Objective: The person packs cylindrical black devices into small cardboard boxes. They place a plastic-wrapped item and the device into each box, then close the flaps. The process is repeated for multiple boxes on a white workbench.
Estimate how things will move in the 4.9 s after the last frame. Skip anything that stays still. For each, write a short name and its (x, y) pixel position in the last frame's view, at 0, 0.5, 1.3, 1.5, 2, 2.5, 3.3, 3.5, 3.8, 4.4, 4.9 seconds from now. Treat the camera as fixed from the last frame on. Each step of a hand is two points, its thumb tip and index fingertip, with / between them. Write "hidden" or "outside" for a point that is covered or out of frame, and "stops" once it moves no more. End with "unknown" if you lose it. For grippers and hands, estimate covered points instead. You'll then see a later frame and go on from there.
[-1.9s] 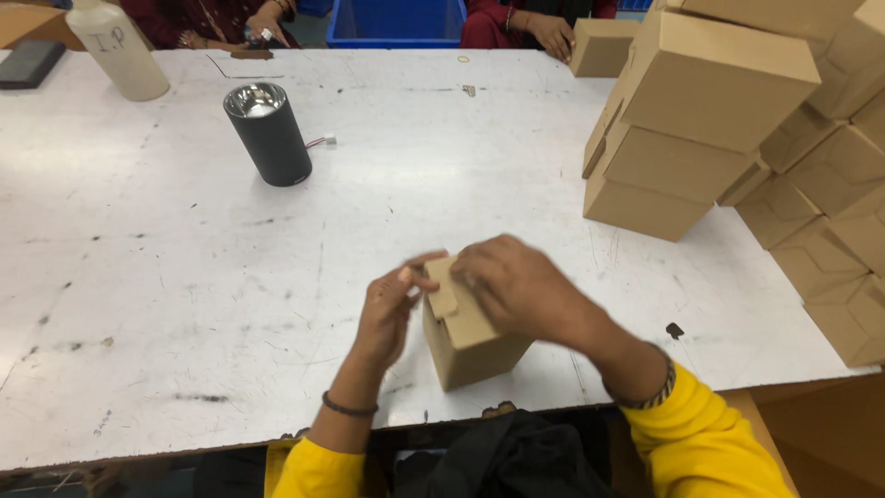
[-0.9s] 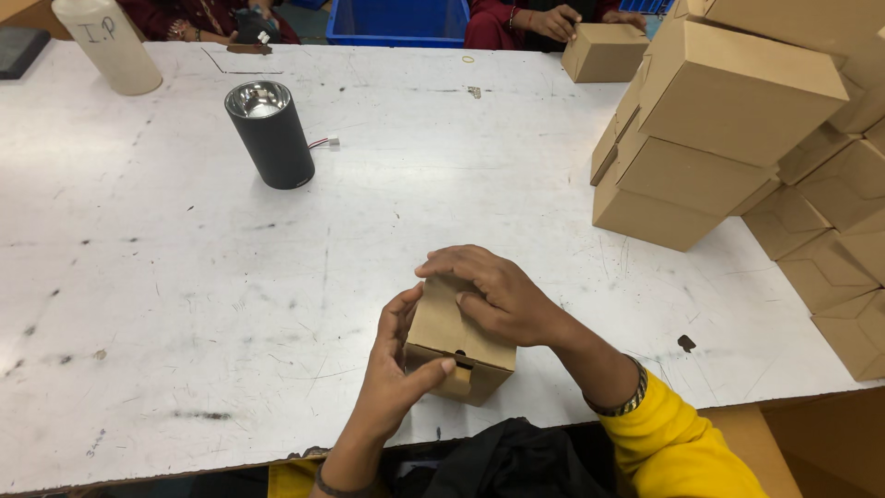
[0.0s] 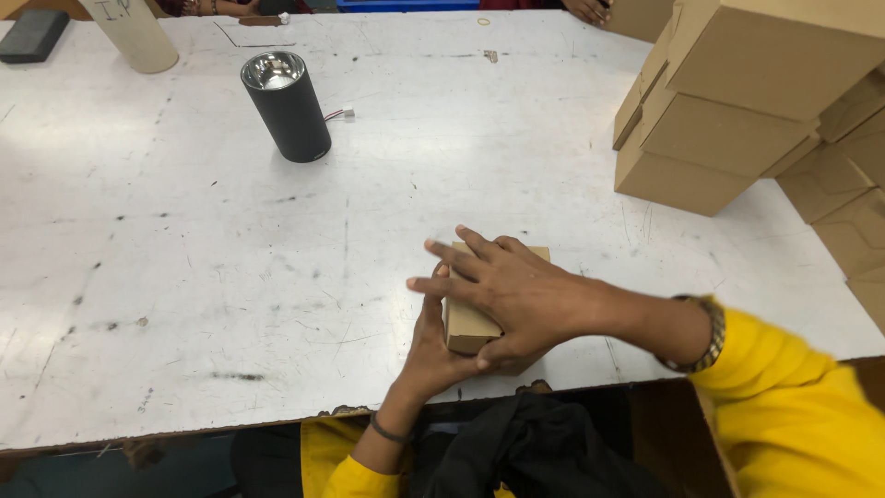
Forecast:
small cardboard box: (484, 311) (508, 309) (510, 315) (515, 314) (523, 282) (520, 291) (528, 317) (525, 329) (523, 337) (519, 332) (507, 323)
clear plastic bag: hidden (508, 335) hidden hidden hidden (518, 303) (516, 336) (503, 358) (509, 361) (503, 328) (499, 327)
left hand: (503, 363)/(440, 265) (515, 380)/(455, 280) (516, 378)/(459, 274) (516, 378)/(460, 278) (516, 356)/(490, 308) (527, 376)/(506, 314) (527, 344)/(523, 276) (523, 308)/(517, 256) (537, 311)/(530, 251) (448, 274)/(475, 278) (431, 367)/(434, 296)
right hand: (484, 370)/(411, 286) (508, 174)/(506, 170) (608, 407)/(544, 312) (611, 425)/(545, 312) (526, 391)/(469, 290) (538, 293)/(476, 233) (513, 216)/(505, 204) (558, 254)/(554, 252) (558, 340)/(552, 342) (553, 348)/(534, 335) (579, 336)/(585, 322)

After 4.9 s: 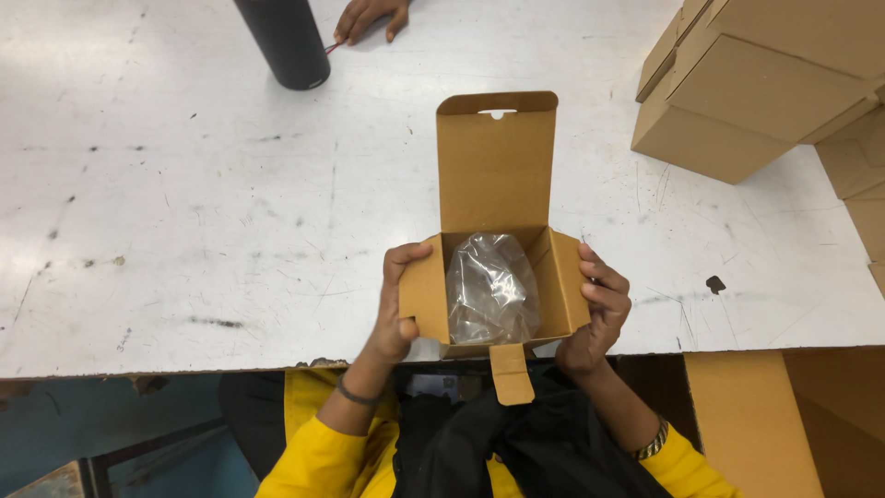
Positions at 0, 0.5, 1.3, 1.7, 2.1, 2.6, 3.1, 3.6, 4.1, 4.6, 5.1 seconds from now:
small cardboard box: (501, 284) (482, 290) (473, 287) (479, 282) (502, 275) stops
clear plastic bag: (491, 288) (483, 297) (471, 294) (469, 280) (494, 262) stops
left hand: (415, 325)/(425, 250) (483, 382)/(462, 305) (480, 374)/(393, 294) (475, 356)/(397, 270) (484, 342)/(420, 244) stops
right hand: (576, 302)/(584, 288) (564, 302)/(542, 275) (497, 307)/(489, 277) (458, 322)/(464, 274) (474, 300)/(477, 223) (490, 304)/(481, 269) (504, 291)/(491, 287) (506, 293)/(496, 288) (504, 307)/(490, 264) (505, 308)/(495, 248) (486, 337)/(526, 214)

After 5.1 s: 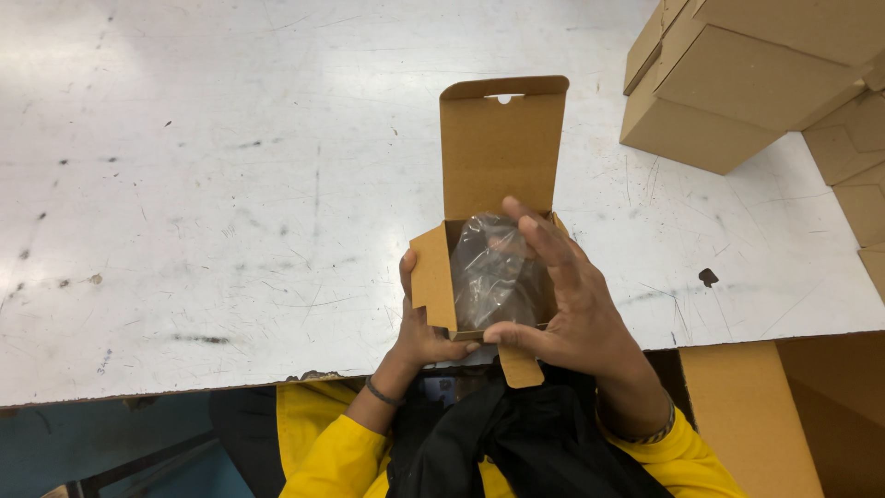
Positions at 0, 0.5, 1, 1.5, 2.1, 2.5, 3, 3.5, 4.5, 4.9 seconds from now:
small cardboard box: (498, 273) (500, 271) (501, 272) (504, 272) (506, 267) (567, 250) (550, 241) (548, 231) (565, 264) (565, 264)
clear plastic bag: (494, 268) (490, 271) (484, 269) (478, 271) (473, 274) (547, 241) (531, 222) (522, 199) (533, 276) (533, 276)
black cylindrical light fixture: hidden hidden hidden hidden hidden hidden hidden (373, 68) (328, 348) (387, 485)
left hand: (477, 347)/(409, 248) (477, 346)/(410, 246) (478, 343)/(411, 247) (478, 345)/(407, 250) (479, 343)/(410, 246) (512, 309)/(449, 203) (318, 104)/(305, 96) (399, 13)/(374, 14) (343, 385)/(325, 282) outside
right hand: (483, 347)/(521, 219) (489, 326)/(527, 219) (484, 312)/(500, 279) (487, 316)/(492, 291) (489, 310)/(500, 302) (554, 257)/(554, 233) (551, 245)/(548, 230) (548, 241)/(550, 229) (508, 435)/(467, 417) (568, 393)/(423, 292)

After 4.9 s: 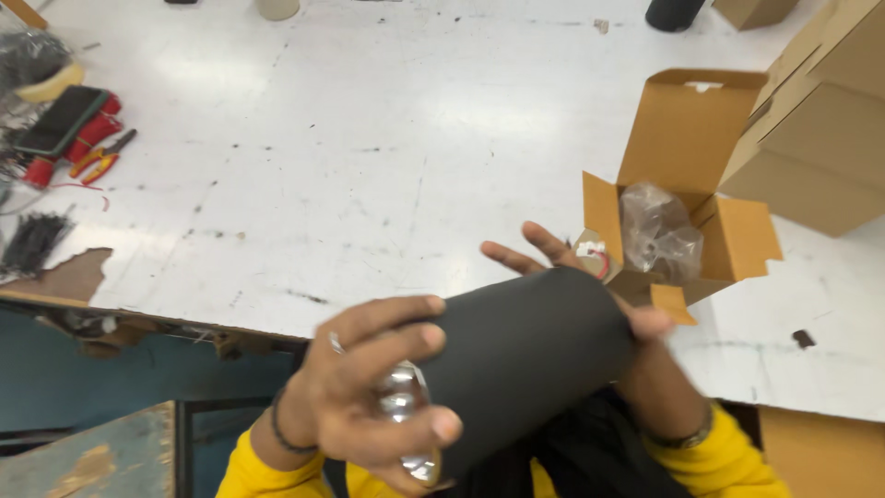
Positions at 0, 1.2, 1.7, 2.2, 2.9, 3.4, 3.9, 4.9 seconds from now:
clear plastic bag: (661, 232) (644, 224) (653, 206) (756, 215) (766, 190) (786, 224) (737, 247) (697, 223)
black cylindrical light fixture: (512, 362) outside outside outside outside outside outside (729, 192)
left hand: (451, 473)/(454, 415) (649, 199)/(679, 200) (725, 140)/(695, 135) (854, 168)/(884, 156) (760, 227)/(766, 217) (841, 180)/(791, 156) (708, 209)/(797, 135) (669, 183)/(727, 113)
right hand: (678, 337)/(549, 237) outside outside outside outside outside outside (721, 228)/(750, 110)

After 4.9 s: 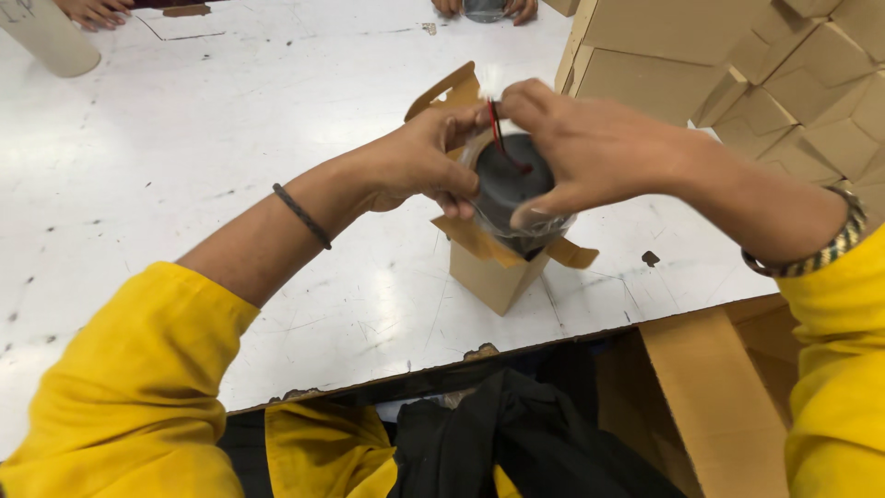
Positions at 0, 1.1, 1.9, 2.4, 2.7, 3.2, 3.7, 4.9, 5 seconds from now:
small cardboard box: (505, 249) (505, 249) (505, 249) (505, 249) (505, 249) (505, 249) (505, 249) (505, 249) (451, 241)
clear plastic bag: (514, 214) (505, 240) (502, 245) (502, 240) (490, 234) (488, 235) (487, 235) (476, 235) (466, 232)
black cylindrical light fixture: (516, 187) (491, 233) (491, 233) (491, 233) (491, 233) (491, 233) (491, 233) (491, 233) (459, 231)
left hand: (472, 190)/(501, 122) (502, 231)/(486, 208) (498, 226)/(496, 217) (490, 264)/(481, 252) (461, 218)/(458, 164) (465, 226)/(448, 212) (454, 218)/(443, 213) (410, 269)/(368, 204) (484, 320)/(418, 237)
right hand: (524, 216)/(514, 117) (521, 221)/(514, 193) (515, 246)/(507, 232) (514, 249)/(480, 213) (499, 252)/(493, 233) (510, 235)/(507, 230) (510, 235)/(506, 231) (496, 236)/(475, 209) (486, 234)/(467, 202)

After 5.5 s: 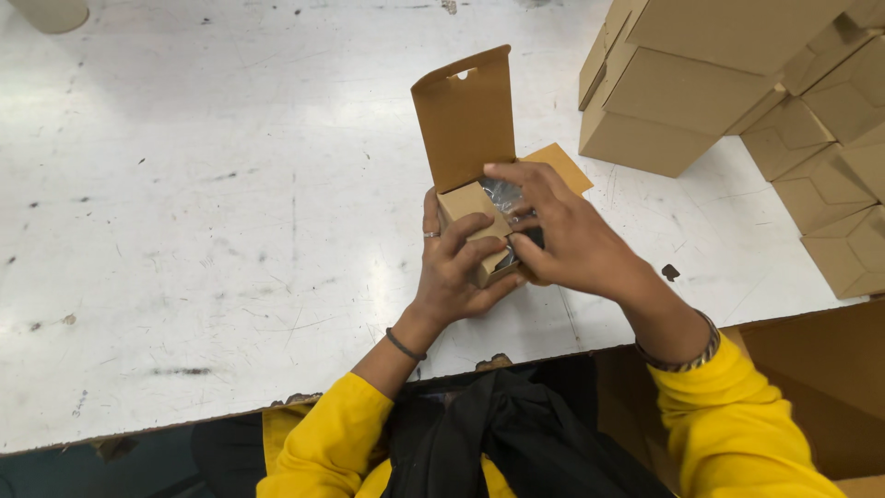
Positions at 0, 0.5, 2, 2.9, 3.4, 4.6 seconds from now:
small cardboard box: (491, 232) (506, 233) (505, 247) (506, 253) (507, 249) (774, 254)
clear plastic bag: (506, 205) (520, 219) hidden hidden hidden hidden
left hand: (522, 279)/(499, 246) (495, 280)/(492, 245) (494, 286)/(487, 259) (491, 278)/(517, 270) (491, 275)/(516, 268) (552, 308)/(540, 238)
right hand: (522, 239)/(499, 168) (605, 260)/(576, 204) (519, 281)/(551, 255) (539, 301)/(570, 303) (523, 309)/(536, 288) (810, 304)/(795, 260)

